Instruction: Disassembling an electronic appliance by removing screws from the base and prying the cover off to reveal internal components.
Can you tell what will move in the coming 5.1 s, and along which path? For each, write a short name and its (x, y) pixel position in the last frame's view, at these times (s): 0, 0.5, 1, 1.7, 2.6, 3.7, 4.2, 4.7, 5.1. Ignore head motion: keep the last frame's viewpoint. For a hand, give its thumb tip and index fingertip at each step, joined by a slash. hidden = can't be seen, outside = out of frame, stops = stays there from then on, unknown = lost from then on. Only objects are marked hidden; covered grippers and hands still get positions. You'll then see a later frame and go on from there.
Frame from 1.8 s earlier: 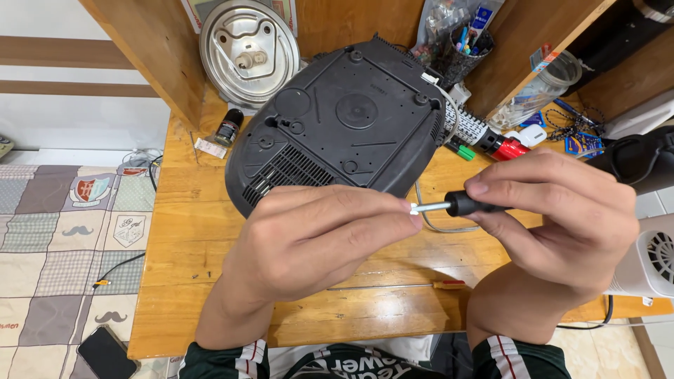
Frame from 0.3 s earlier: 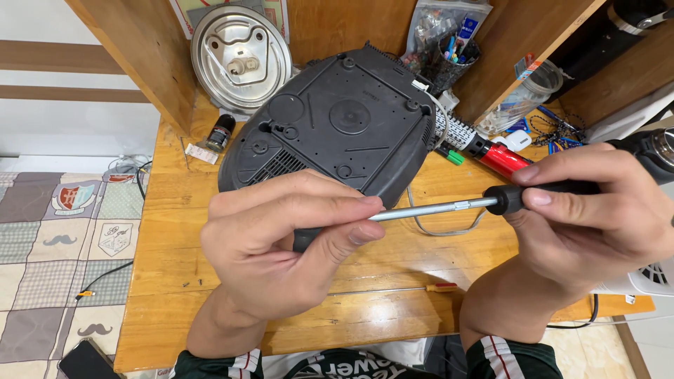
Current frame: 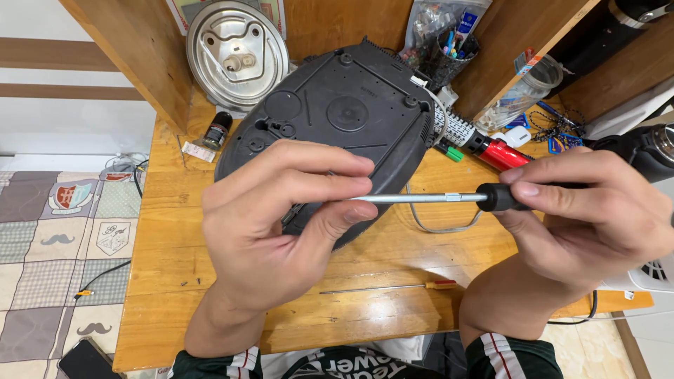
black-handled flathead screwdriver: (491, 197) (479, 197) (466, 200) (468, 212) (464, 232) (443, 240) (402, 260) (389, 257) (452, 223)
rice cooker body: (327, 142) (327, 142) (327, 142) (327, 142) (321, 144) (323, 140) (316, 138) (309, 137) (309, 138)
black plastic base cover: (327, 134) (327, 134) (327, 134) (327, 134) (320, 135) (323, 133) (317, 130) (310, 126) (309, 127)
left hand: (372, 202)/(364, 190) (376, 198)/(364, 199) (382, 199)/(370, 203) (394, 210)/(384, 207) (344, 213)/(380, 189) (359, 221)/(385, 187) (354, 203)/(380, 174) (340, 209)/(374, 171) (346, 204)/(374, 164)
right hand: (492, 198)/(525, 192) (481, 188)/(511, 201) (463, 201)/(496, 201) (477, 225)/(515, 217) (457, 266)/(484, 221) (457, 263)/(467, 249) (404, 284)/(419, 268) (389, 276)/(401, 266) (451, 240)/(464, 228)

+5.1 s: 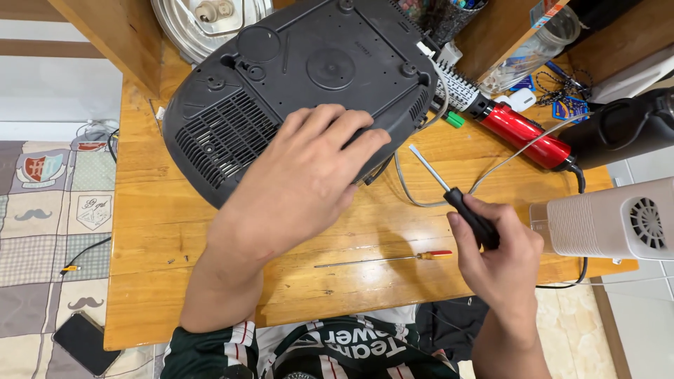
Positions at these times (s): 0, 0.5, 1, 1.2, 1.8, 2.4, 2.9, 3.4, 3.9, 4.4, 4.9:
black-handled flathead screwdriver: (457, 200) (465, 190) (460, 187) (457, 188) (449, 188) (486, 186) (470, 161) (464, 149) (467, 144) (451, 147) (484, 85)
rice cooker body: (303, 107) (297, 108) (290, 108) (290, 107) (288, 107) (286, 109) (276, 100) (271, 97) (272, 98) (274, 98) (279, 96)
black plastic base cover: (303, 95) (290, 83) (285, 87) (285, 85) (284, 85) (284, 84) (273, 76) (268, 74) (271, 75) (272, 74) (276, 73)
left hand: (346, 183)/(378, 139) (287, 185)/(313, 115) (312, 181)/(334, 112) (311, 179)/(334, 112) (316, 179)/(335, 110) (320, 184)/(337, 110) (267, 177)/(260, 74) (258, 169)/(253, 74) (260, 168)/(263, 77) (258, 170)/(265, 77) (270, 171)/(272, 79)
right hand: (455, 217)/(469, 205) (464, 204)/(477, 195) (461, 203)/(473, 194) (458, 205)/(471, 193) (457, 204)/(454, 192) (492, 198)/(494, 180) (475, 172)/(474, 156) (473, 157)/(472, 138) (463, 149)/(477, 131) (458, 147)/(457, 147) (480, 91)/(489, 77)

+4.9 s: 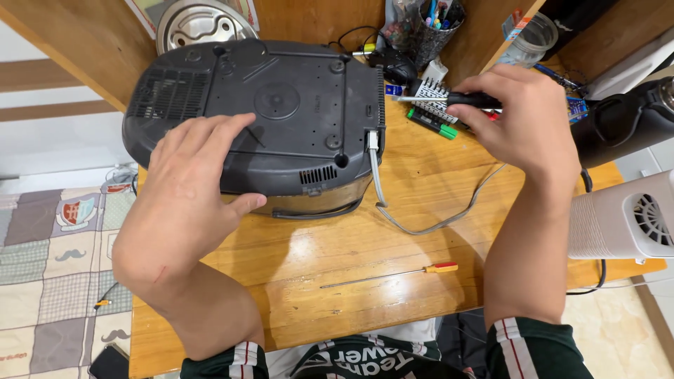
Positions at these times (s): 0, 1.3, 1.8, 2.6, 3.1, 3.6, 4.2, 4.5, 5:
black-handled flathead screwdriver: (455, 100) (436, 102) (458, 97) (395, 165) (416, 118) (417, 136) (443, 79) (444, 85) (451, 78)
rice cooker body: (261, 133) (263, 134) (260, 131) (264, 130) (280, 131) (287, 133) (334, 140) (342, 142) (337, 136)
black plastic base cover: (256, 113) (258, 114) (256, 111) (255, 113) (271, 112) (277, 116) (330, 130) stops
left hand: (257, 201)/(250, 120) (262, 202)/(255, 122) (257, 201)/(271, 123) (276, 185)/(307, 135) (130, 101)/(140, 88) (147, 101)/(167, 135) (314, 208)/(299, 151) (259, 105)/(243, 75) (161, 80)/(227, 65)
right hand: (451, 106)/(458, 92) (434, 106)/(449, 103) (458, 108)/(468, 95) (396, 169)/(404, 156) (418, 127)/(436, 131) (390, 160)/(417, 145) (407, 102)/(440, 103) (405, 106)/(443, 112) (413, 91)/(441, 101)

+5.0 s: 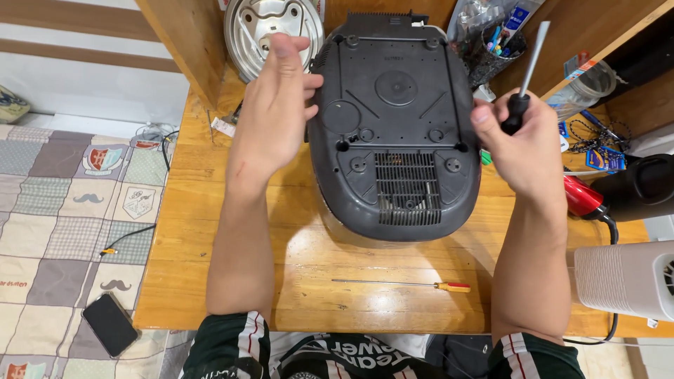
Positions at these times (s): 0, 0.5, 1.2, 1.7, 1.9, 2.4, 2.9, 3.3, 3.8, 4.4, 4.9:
black-handled flathead screwdriver: (519, 101) (506, 190) (272, 265) (245, 249) (241, 242) (251, 245) (198, 186) (202, 146) (214, 140) (204, 152) (236, 232)
rice cooker body: (393, 135) (376, 146) (376, 146) (374, 139) (375, 137) (378, 135) (375, 134) (380, 134) stops
black plastic base cover: (395, 124) (383, 134) (383, 134) (381, 127) (382, 125) (385, 123) (382, 123) (388, 124) stops
left hand: (281, 42)/(314, 45) (395, 195)/(395, 128) (269, 266)/(277, 238) (233, 251)/(238, 228) (216, 241)/(240, 219) (247, 232)/(250, 218) (205, 170)/(206, 150) (211, 136)/(220, 115) (217, 125)/(228, 115) (190, 138)/(197, 164) (265, 227)/(264, 246)
right hand: (478, 106)/(502, 121) (584, 164)/(542, 162) (412, 262)/(408, 224) (464, 259)/(455, 215) (468, 259)/(459, 213) (475, 262)/(467, 214) (484, 260)/(477, 211) (485, 256)/(477, 208) (485, 257)/(476, 208) (497, 259)/(490, 208) (483, 176)/(496, 151)

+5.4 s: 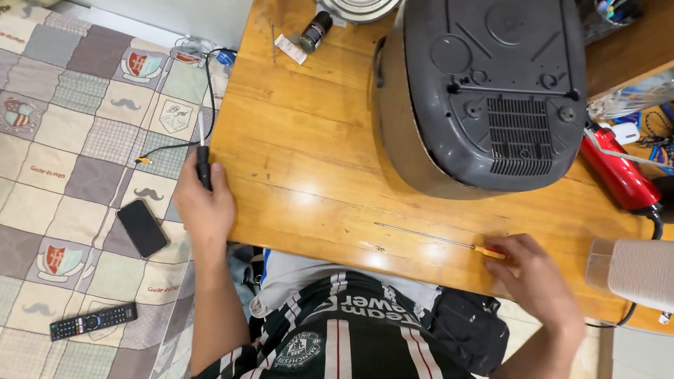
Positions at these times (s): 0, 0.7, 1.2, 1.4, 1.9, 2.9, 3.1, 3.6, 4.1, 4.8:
black-handled flathead screwdriver: (202, 156) (243, 114) (253, 109) (254, 97) (254, 116) stops
thin screwdriver with red and yellow handle: (440, 239) (295, 133) (283, 73) stops
rice cooker body: (479, 89) (479, 89) (479, 89) (479, 89) (482, 84) (399, 136) (398, 135) (382, 133) stops
black plastic base cover: (497, 68) (497, 68) (497, 68) (497, 68) (498, 67) (411, 131) (411, 127) (417, 118) (427, 113) (529, 162)
left hand: (215, 165)/(201, 150) (249, 150)/(236, 112) (262, 147)/(248, 105) (272, 120)/(254, 90) (408, 89)/(409, 43) (310, 141)/(309, 85) (324, 150)/(309, 81) (322, 143)/(304, 70) (325, 146)/(303, 63) (501, 231)/(446, 114)
right hand: (488, 265)/(486, 242) (302, 177)/(308, 158) (433, 167)/(428, 163) (635, 157)/(626, 144) (595, 142)/(576, 97) (506, 198)/(528, 143) (490, 195)/(526, 139) (499, 190)/(533, 131) (524, 194)/(558, 125) (625, 246)/(636, 174)

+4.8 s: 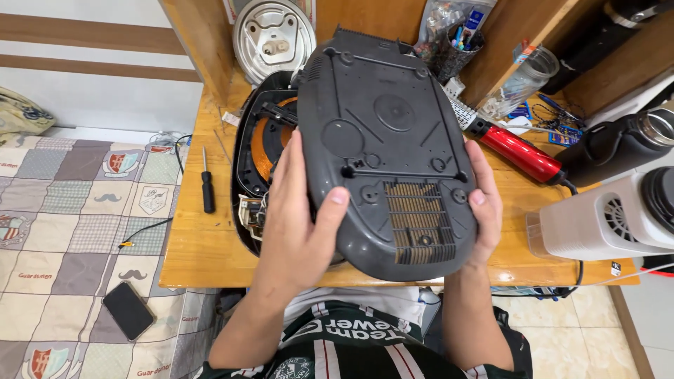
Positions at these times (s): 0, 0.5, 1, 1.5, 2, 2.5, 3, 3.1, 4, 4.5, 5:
black plastic base cover: (386, 153) (454, 177) (450, 180) (424, 155) (427, 182) (428, 185) (429, 182) (428, 183) (434, 182) (436, 166) (452, 165)
left hand: (341, 193)/(296, 130) (435, 204)/(392, 144) (451, 206)/(414, 153) (472, 213)/(478, 159) (502, 215)/(504, 192) (460, 271)/(471, 236) (418, 253)/(411, 219) (428, 268)/(420, 233) (413, 268)/(417, 268) (403, 241)/(395, 240) (418, 254)/(398, 248)
right hand: (476, 196)/(476, 145) (515, 228)/(507, 187) (491, 232)/(489, 195) (467, 210)/(452, 189) (482, 212)/(464, 203) (493, 205)/(470, 201) (492, 205)/(470, 201) (493, 205)/(470, 200) (495, 190)/(496, 184) (452, 193)/(461, 182) (465, 149)/(460, 143)

